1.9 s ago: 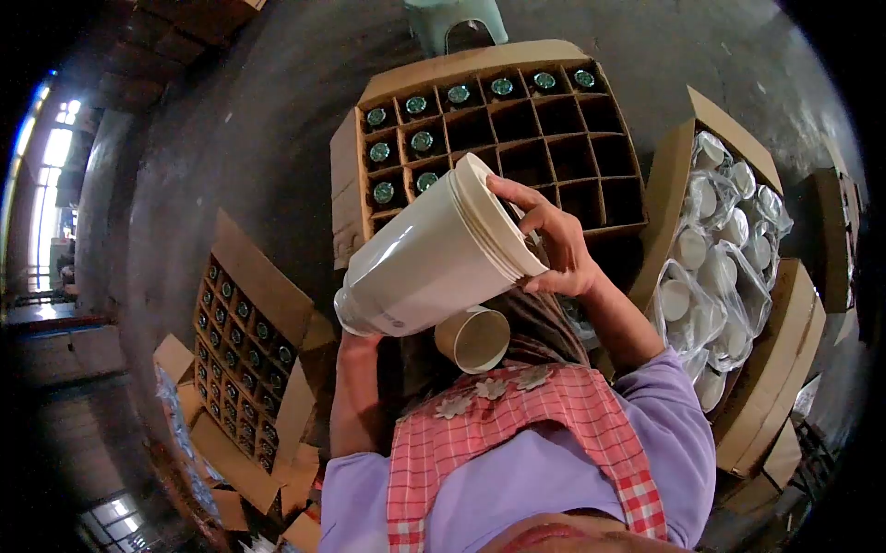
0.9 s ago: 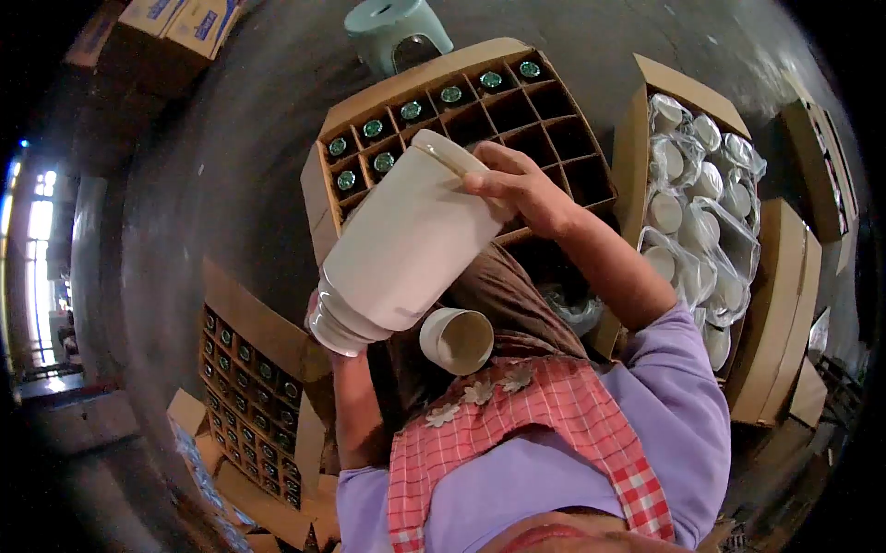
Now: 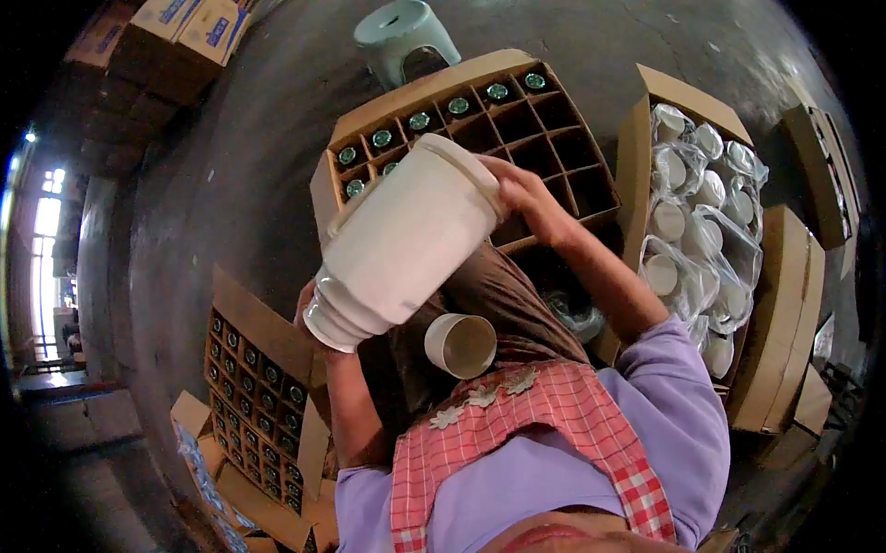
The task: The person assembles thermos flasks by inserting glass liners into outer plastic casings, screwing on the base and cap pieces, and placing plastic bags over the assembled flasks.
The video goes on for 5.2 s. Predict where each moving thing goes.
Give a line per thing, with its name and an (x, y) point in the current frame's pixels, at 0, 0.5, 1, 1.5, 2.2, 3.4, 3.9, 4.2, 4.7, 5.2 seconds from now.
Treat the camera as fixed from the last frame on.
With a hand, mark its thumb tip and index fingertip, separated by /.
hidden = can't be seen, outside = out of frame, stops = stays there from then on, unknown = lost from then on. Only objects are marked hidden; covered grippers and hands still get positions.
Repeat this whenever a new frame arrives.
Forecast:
white thermos casing with handle: (404, 242) (423, 252) (422, 248) (405, 268) (431, 304) (452, 268) (488, 283) (477, 253) (477, 268) (513, 304)
round cream thermos base: (464, 166) (473, 169) (495, 192) (471, 218) (520, 287) (548, 237) (588, 211) (576, 192) (573, 221) (587, 233)
left hand: (326, 294)/(333, 266) (359, 292)/(337, 274) (340, 286)/(345, 261) (360, 291)/(365, 269) (385, 279)/(392, 262) (382, 274)/(383, 253) (404, 315)/(392, 287) (372, 276)/(376, 256) (362, 284)/(373, 262) (448, 346)/(468, 327)
right hand: (497, 184)/(470, 158) (503, 172)/(470, 193) (519, 252)/(489, 181) (525, 244)/(502, 215) (536, 286)/(526, 277) (550, 240)/(548, 220) (556, 231)/(545, 206) (557, 208)/(543, 200) (554, 235)/(546, 224) (548, 255)/(529, 240)

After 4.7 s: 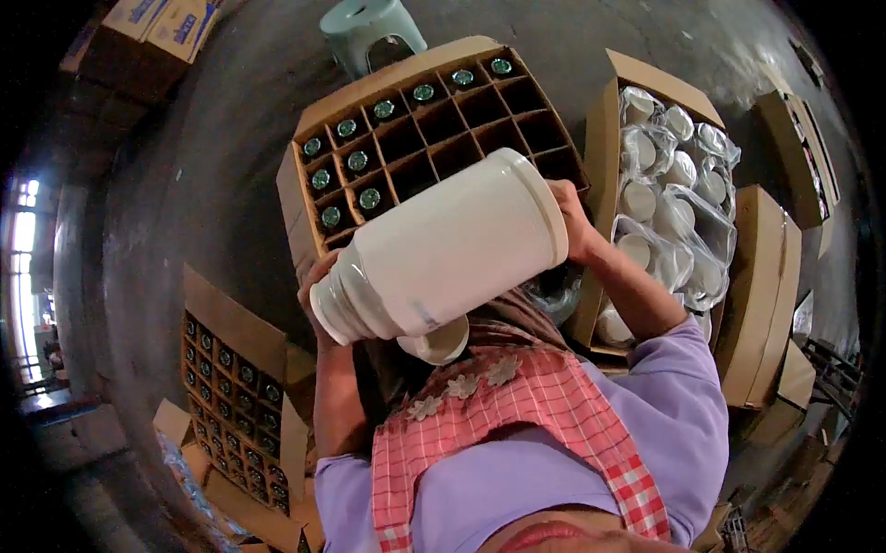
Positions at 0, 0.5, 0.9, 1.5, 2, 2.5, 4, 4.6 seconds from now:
white thermos casing with handle: (443, 249) (481, 282) (484, 334) (442, 304) (435, 252) (425, 221) (428, 310) (360, 160)
round cream thermos base: (540, 198) (555, 210) (509, 222) hidden hidden hidden hidden (273, 122)
white thermos cup cap: (436, 343) (436, 343) (436, 343) (436, 343) (436, 343) (436, 343) (431, 240) (477, 227)
left hand: (327, 272)/(337, 249) (414, 328)/(433, 306) (413, 403)/(467, 343) (377, 235)/(391, 247) (352, 223)/(367, 230) (374, 247)/(355, 236) (379, 249)/(388, 239) (449, 245)/(440, 248)
right hand: (521, 212)/(512, 202) (515, 233)/(496, 218) (480, 227)/(466, 210) (464, 236)/(450, 224) (456, 243)/(444, 232) (458, 240)/(446, 228) (510, 234)/(438, 160) (488, 187)/(438, 201)

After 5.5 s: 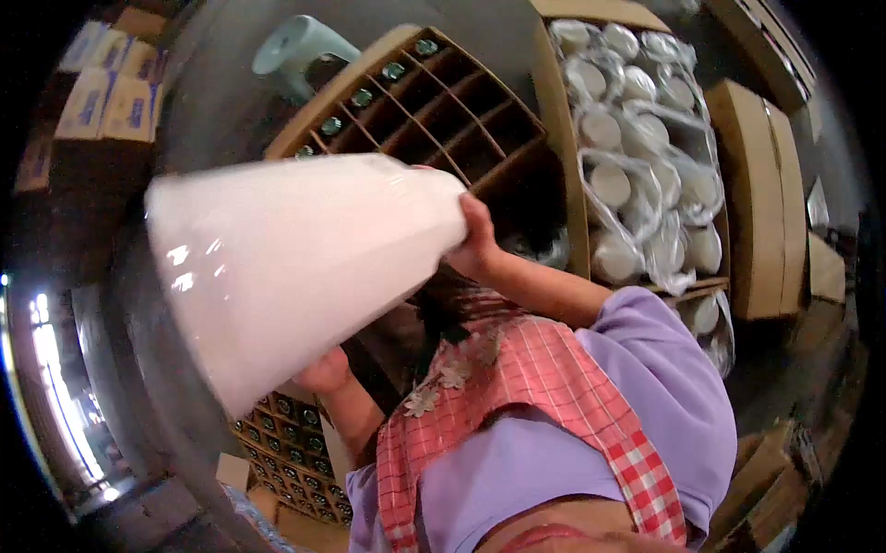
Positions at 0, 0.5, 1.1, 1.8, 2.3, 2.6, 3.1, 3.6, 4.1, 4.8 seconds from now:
white thermos casing with handle: (298, 263) (330, 331) (305, 239) (353, 245) (371, 261) (371, 261) (371, 261) (371, 261) (371, 261) (474, 207)
round cream thermos base: (183, 304) (268, 313) (237, 198) (316, 184) (320, 209) (320, 209) (320, 209) (320, 209) hidden hidden
white thermos cup cap: (436, 210) (432, 319) (417, 259) (427, 322) hidden hidden hidden (694, 137) stops
clear plastic bag: (543, 249) (543, 249) (504, 209) (448, 156) (319, 145) (313, 166) (332, 186) (317, 201) (380, 226) (506, 187)
left hand: (316, 337)/(306, 333) (299, 289)/(293, 285) (295, 261)/(300, 257) (304, 254)/(312, 237) (327, 174)/(337, 172) (292, 172)/(310, 161) (304, 224)/(296, 220) (285, 247)/(281, 238) (384, 358)/(382, 351) (441, 304)/(427, 276)
right hand: (471, 191)/(414, 176) (406, 264)/(383, 304) (443, 246)/(428, 241) (456, 114)/(445, 123) (349, 84)/(345, 104) (378, 183)/(362, 166) (381, 145)/(375, 154) (382, 147)/(381, 158) (478, 310)/(469, 310) (525, 151)/(525, 136)

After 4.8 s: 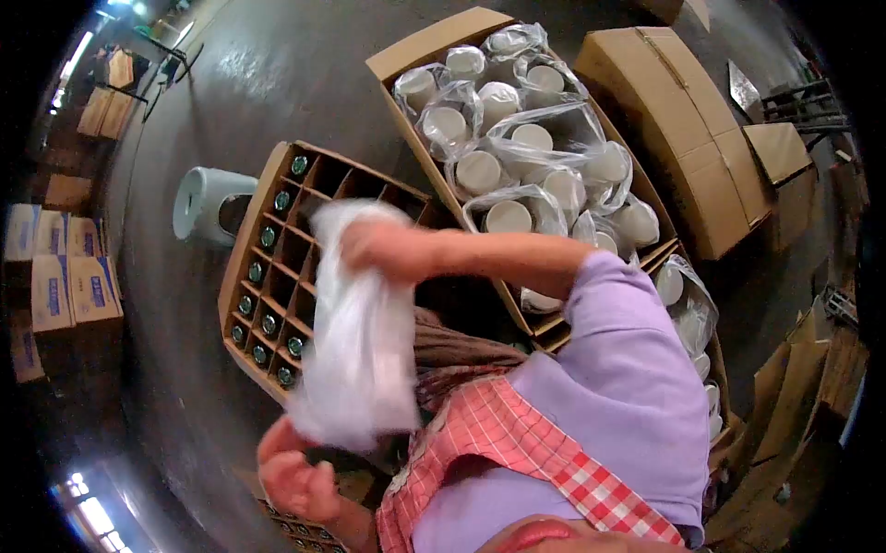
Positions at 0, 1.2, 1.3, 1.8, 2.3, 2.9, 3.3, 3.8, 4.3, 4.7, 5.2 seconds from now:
white thermos casing with handle: (360, 339) (572, 121) (572, 121) (572, 121) hidden hidden hidden hidden hidden hidden hidden
clear plastic bag: (357, 332) (576, 131) (572, 118) (582, 111) hidden hidden hidden hidden hidden hidden hidden
white thermos casing with handle: (541, 88) (541, 88) (541, 88) (542, 82) (491, 140) (307, 388) (334, 406) (344, 354) (334, 366) (356, 352) (262, 401)
clear plastic bag: (545, 77) (545, 77) (545, 77) (538, 75) (459, 138) (317, 403) (318, 408) (250, 271) (515, 299) (507, 300) (498, 303)
white thermos cup cap: (544, 80) (544, 80) (544, 80) (544, 78) hidden hidden hidden (380, 423) stops
round cream thermos base: hidden hidden hidden hidden hidden (211, 366) (236, 352) (274, 332) (265, 338) (302, 307) (207, 399)
left hand: (320, 462)/(299, 451) (397, 302)/(395, 292) (398, 295)/(398, 290) (391, 299)/(393, 296) (332, 260)/(366, 245) (273, 415)/(270, 387) (278, 434)/(270, 409) (308, 412)/(308, 400) (302, 423)/(302, 414) (289, 448)/(274, 424) (270, 458)/(273, 434)
right hand: (370, 280)/(363, 269) (568, 161)/(571, 158) (582, 126)/(582, 124) (532, 82)/(534, 80) (431, 205)/(405, 176) (406, 518)/(375, 519) (272, 381)/(256, 373) (186, 213)/(174, 209) (468, 289)/(459, 282) (289, 306)/(310, 301) (237, 418)/(228, 399)

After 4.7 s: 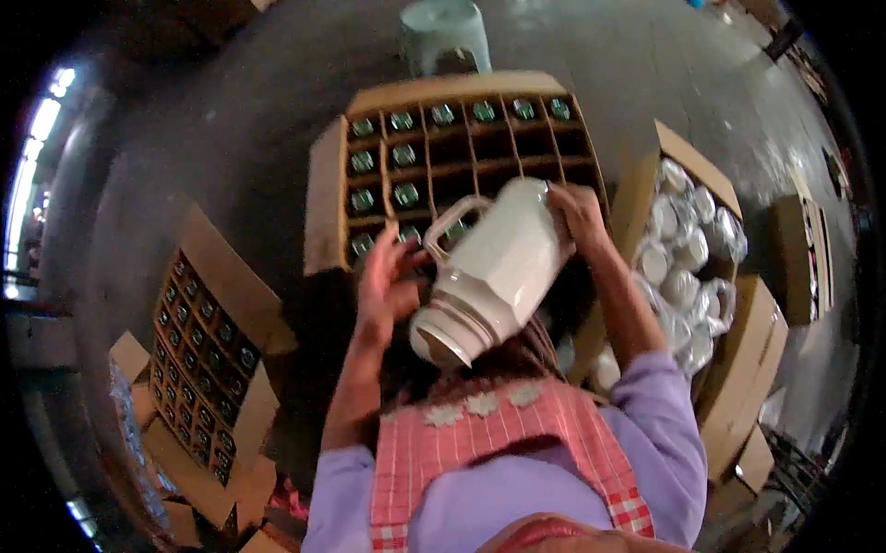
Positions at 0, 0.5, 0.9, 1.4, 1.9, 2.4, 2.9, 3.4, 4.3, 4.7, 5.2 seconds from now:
white thermos casing with handle: (498, 265) (414, 202) (393, 192) (397, 186) (317, 218) (303, 246) (302, 237) (352, 306) (450, 246) (476, 244) (476, 258)
clear plastic bag: (563, 350) (553, 344) (545, 339) stops
round cream thermos base: (544, 198) (483, 143) (483, 155) (466, 145) (516, 188) stops
silvered glass liner: (406, 195) (406, 195) (406, 195) (406, 195) (406, 195) (404, 191) (439, 221) (460, 337) (448, 280) (440, 246) (442, 282)
left hand: (412, 270)/(400, 231) (326, 248)/(353, 233) (304, 245)/(293, 222) (317, 226)/(312, 214) (260, 261)/(275, 250) (251, 291)/(262, 275) (234, 278)/(247, 256) (263, 280)/(296, 257) (385, 282)/(327, 216) (467, 276)/(375, 180) (463, 309)/(408, 219)
right hand: (550, 188)/(550, 203) (509, 201)/(506, 175) (494, 154)/(479, 149) (464, 157)/(472, 153) (499, 210)/(497, 198) (417, 193)/(407, 173) (439, 137)/(412, 123) (453, 225)/(460, 220) (534, 243)/(508, 226) (553, 244)/(511, 204) (520, 230)/(491, 221)

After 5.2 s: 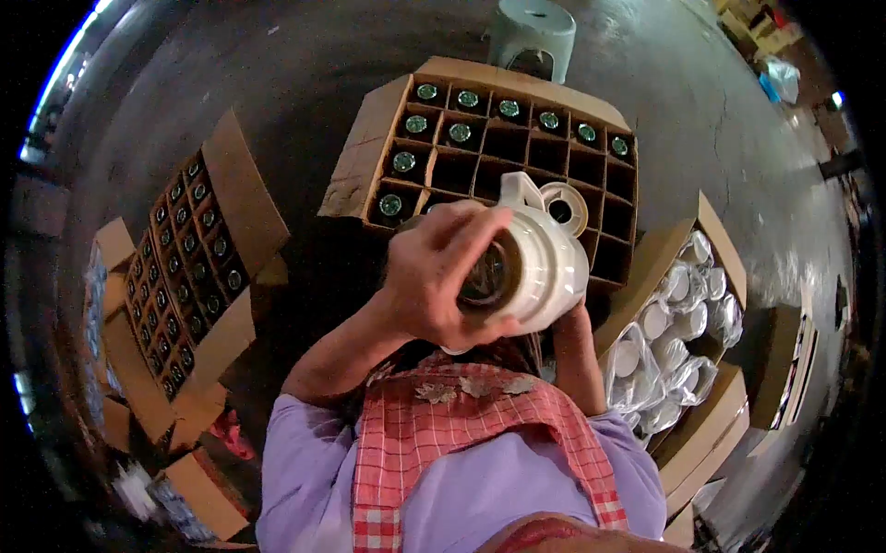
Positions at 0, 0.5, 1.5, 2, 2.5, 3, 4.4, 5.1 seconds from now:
white thermos casing with handle: (526, 263) (475, 239) (487, 218) (487, 225) (509, 203) (515, 216) (524, 240) (532, 253)
round cream thermos base: (561, 210) (561, 210) (590, 206) (592, 219) (597, 186) (602, 208) (605, 254) (626, 272)
left hand: (516, 311)/(504, 207) (392, 215)/(404, 209) (403, 222)/(411, 215) (409, 234)/(414, 223) (398, 206)/(400, 186) (425, 207)/(423, 196) (449, 227)/(453, 204) (452, 230)/(458, 211)
right hand: (564, 249)/(536, 229) (538, 219)/(529, 212) (587, 268)/(594, 229) (588, 289)/(602, 246) (629, 235)/(598, 205) (615, 252)/(594, 220) (606, 256)/(608, 232) (619, 285)/(626, 256)

